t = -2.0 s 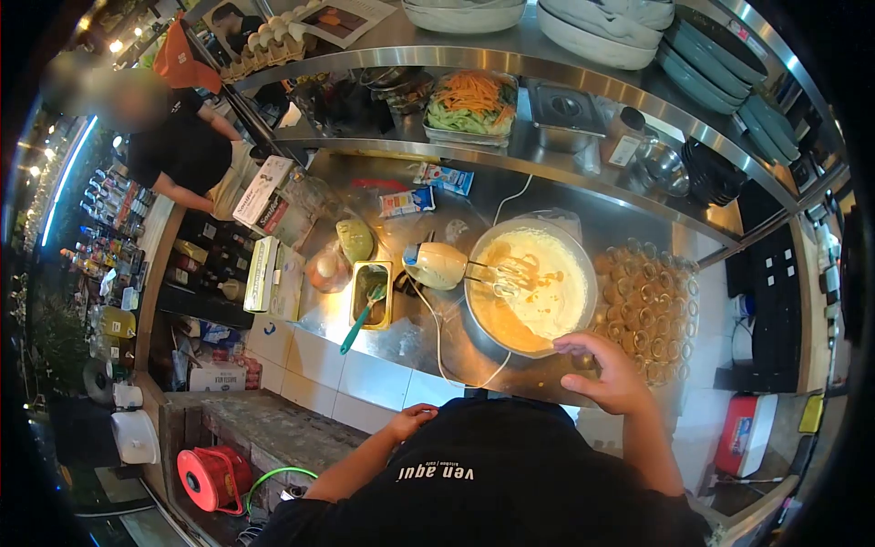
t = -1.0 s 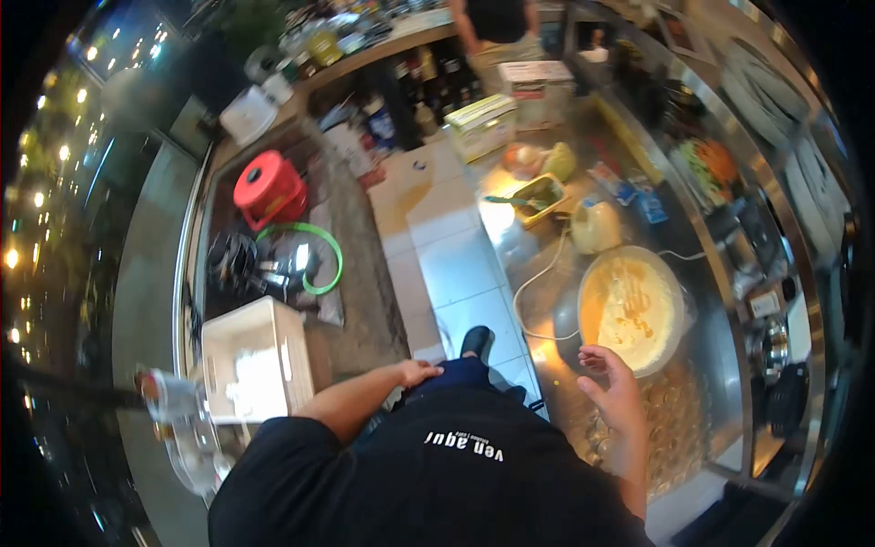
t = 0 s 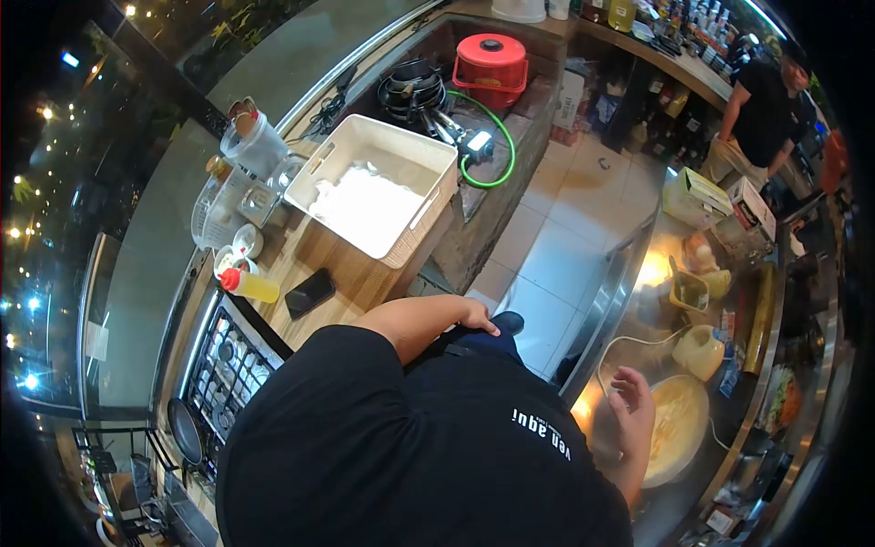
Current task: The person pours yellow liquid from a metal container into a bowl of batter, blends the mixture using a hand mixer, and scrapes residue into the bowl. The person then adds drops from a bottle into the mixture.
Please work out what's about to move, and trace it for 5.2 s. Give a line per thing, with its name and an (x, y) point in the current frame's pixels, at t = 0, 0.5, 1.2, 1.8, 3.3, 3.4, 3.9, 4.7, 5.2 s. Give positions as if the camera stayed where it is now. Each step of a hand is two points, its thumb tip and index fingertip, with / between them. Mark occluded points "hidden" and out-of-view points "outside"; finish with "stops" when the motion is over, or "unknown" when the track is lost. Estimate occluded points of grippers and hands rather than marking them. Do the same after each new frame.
small flip-top bottle of orange liquid: hidden hidden hidden hidden (199, 168) (199, 152) (582, 210) (650, 476) (683, 426)
left hand: (498, 338)/(483, 325) (491, 342)/(488, 329) (523, 346)/(507, 337) (443, 170)/(448, 144) (180, 146)/(169, 153) (180, 124)/(171, 130) (552, 156)/(560, 138) (686, 439)/(681, 442) (670, 423)/(693, 417)
right hand: (609, 396)/(621, 371) (606, 394)/(615, 368) (596, 448)/(615, 431) (594, 354)/(602, 328) (511, 305)/(518, 282) (511, 305)/(520, 280) (568, 320)/(640, 282) (635, 466)/(681, 480) (653, 477)/(663, 489)

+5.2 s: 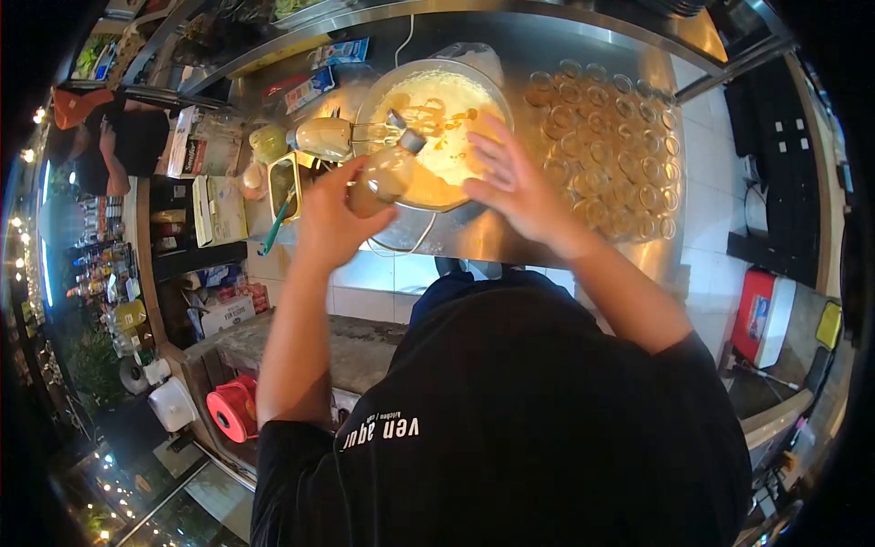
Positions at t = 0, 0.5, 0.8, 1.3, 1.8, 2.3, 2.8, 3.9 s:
small flip-top bottle of orange liquid: (381, 178) (362, 145) (354, 138) (388, 112) (389, 79) (374, 83) (370, 143) (316, 351)
left hand: (386, 211)/(365, 167) (343, 165)/(354, 126) (336, 152)/(349, 119) (359, 123)/(383, 89) (356, 93)/(381, 59) (349, 100)/(362, 59) (394, 157)/(363, 136) (346, 345)/(307, 311)
right hand: (464, 191)/(486, 123) (582, 210)/(598, 164) (595, 218)/(612, 174) (596, 217)/(611, 173) (588, 213)/(600, 168) (591, 215)/(600, 171) (581, 216)/(583, 169) (203, 309)/(211, 310)

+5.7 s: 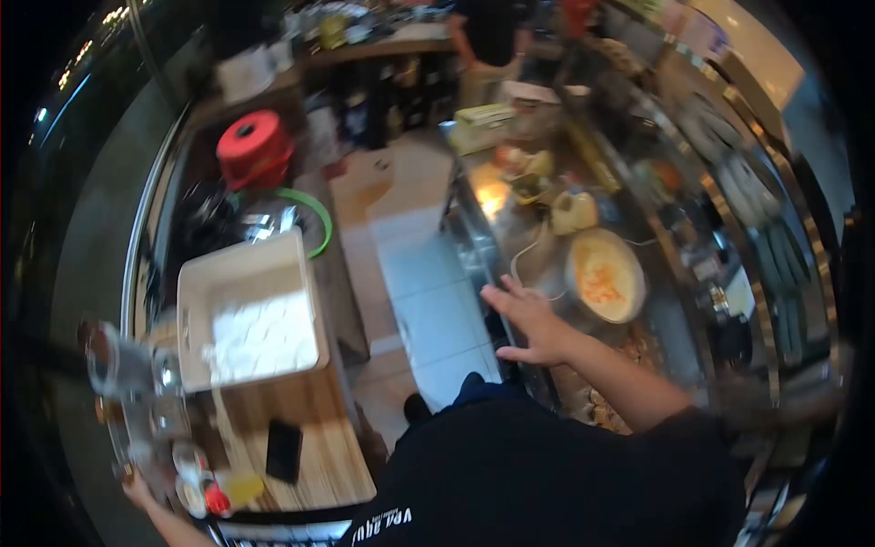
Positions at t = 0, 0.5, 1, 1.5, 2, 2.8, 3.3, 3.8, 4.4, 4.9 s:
left hand: (133, 462)/(128, 470) (97, 439)/(71, 450) (233, 193)/(212, 128) (466, 273)/(446, 261) (444, 251)/(432, 249) (422, 228)/(428, 237) (452, 229)/(447, 226) (440, 233)/(441, 232) (499, 268)/(495, 269) (526, 289)/(513, 302)
right hand: (502, 354)/(487, 294) (518, 348)/(512, 292) (537, 317)/(539, 268) (587, 289)/(597, 257) (582, 255)/(593, 239) (569, 218)/(584, 210) (568, 244)/(582, 238) (563, 255)/(577, 251) (568, 258)/(582, 258) (611, 305)/(637, 313)

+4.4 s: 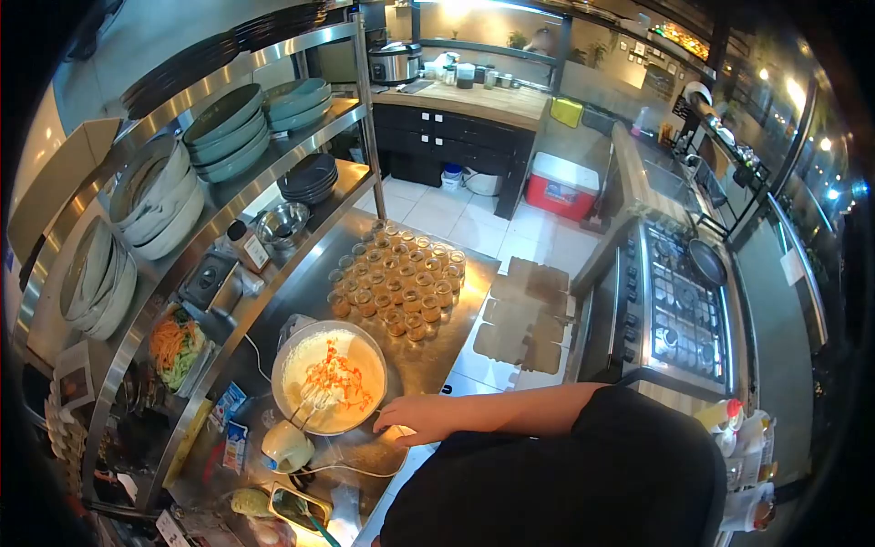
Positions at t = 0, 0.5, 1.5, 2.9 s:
left hand: (385, 479)/(384, 480) (406, 448)/(417, 448) (521, 170)/(554, 176) (519, 104)/(528, 112)
right hand: (399, 445)/(378, 429) (433, 376)/(415, 341) (592, 220)/(589, 205) (568, 109)/(566, 107)

